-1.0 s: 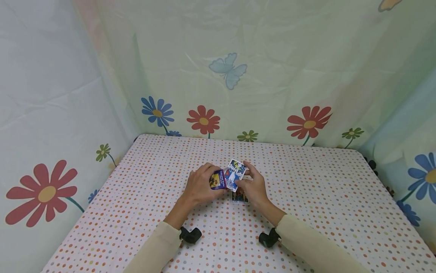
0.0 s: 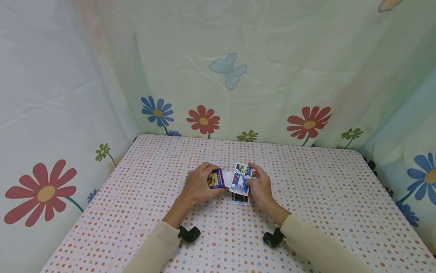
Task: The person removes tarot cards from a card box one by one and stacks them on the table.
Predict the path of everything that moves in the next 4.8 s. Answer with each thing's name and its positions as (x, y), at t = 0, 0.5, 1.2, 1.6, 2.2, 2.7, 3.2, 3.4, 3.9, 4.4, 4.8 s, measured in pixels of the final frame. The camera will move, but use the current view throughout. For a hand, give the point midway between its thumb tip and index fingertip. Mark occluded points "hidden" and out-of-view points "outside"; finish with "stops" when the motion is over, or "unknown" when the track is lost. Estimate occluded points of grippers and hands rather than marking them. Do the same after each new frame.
blue illustrated tarot card: (240, 179) (242, 183) (240, 186) (241, 188) (239, 189) (239, 190) (239, 190) (239, 190) (239, 190) (236, 195) (236, 195)
right hand: (258, 172) (258, 175) (256, 178) (253, 179) (251, 181) (251, 183) (251, 183) (251, 183) (251, 183) (254, 177) (252, 173)

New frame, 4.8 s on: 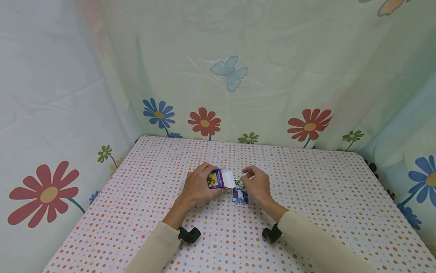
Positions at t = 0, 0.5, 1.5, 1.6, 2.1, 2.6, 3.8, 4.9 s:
right hand: (253, 175) (248, 173) (237, 177) (236, 177) (235, 179) (235, 179) (236, 181) (239, 176)

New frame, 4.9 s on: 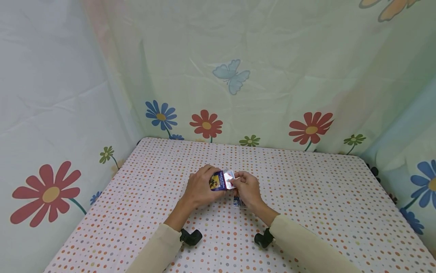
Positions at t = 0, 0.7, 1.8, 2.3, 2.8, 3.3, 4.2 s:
right hand: (241, 178) (246, 177) (253, 171) (255, 169) (256, 167) (255, 167) (251, 168)

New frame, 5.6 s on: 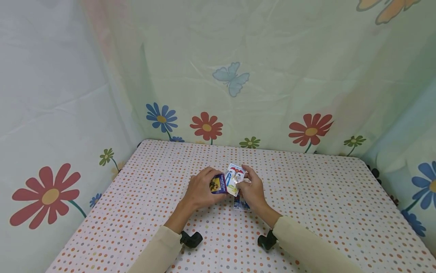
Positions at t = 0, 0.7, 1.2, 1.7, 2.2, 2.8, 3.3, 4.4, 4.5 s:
white tarot card with red and blue figures: (234, 180) (234, 180) (234, 180) (235, 179) (236, 180) (240, 184) (242, 186) (242, 193) (242, 194)
right hand: (250, 174) (249, 175) (249, 174) (250, 174) (252, 173) (257, 176) (257, 177) (255, 184) (255, 184)

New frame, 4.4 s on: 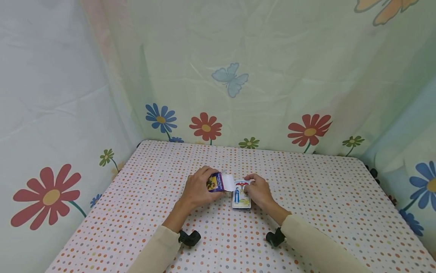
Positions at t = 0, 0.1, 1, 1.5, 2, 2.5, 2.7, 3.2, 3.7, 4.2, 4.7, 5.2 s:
right hand: (255, 184) (255, 184) (252, 187) (252, 187) (252, 187) (253, 182) (253, 180) (248, 176) (238, 180) (235, 182) stops

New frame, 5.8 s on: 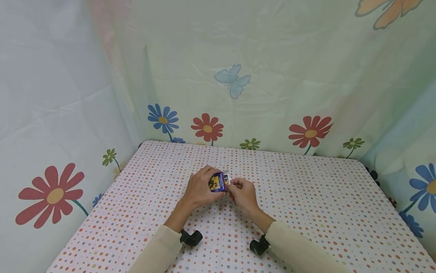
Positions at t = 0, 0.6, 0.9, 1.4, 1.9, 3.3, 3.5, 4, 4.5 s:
black tarot card with yellow and red art: (226, 180) (228, 180) (228, 181) (230, 182) (231, 180) (234, 178) stops
right hand: (238, 186) (239, 183) (240, 183) (244, 182) (246, 181) (255, 174) (256, 172) stops

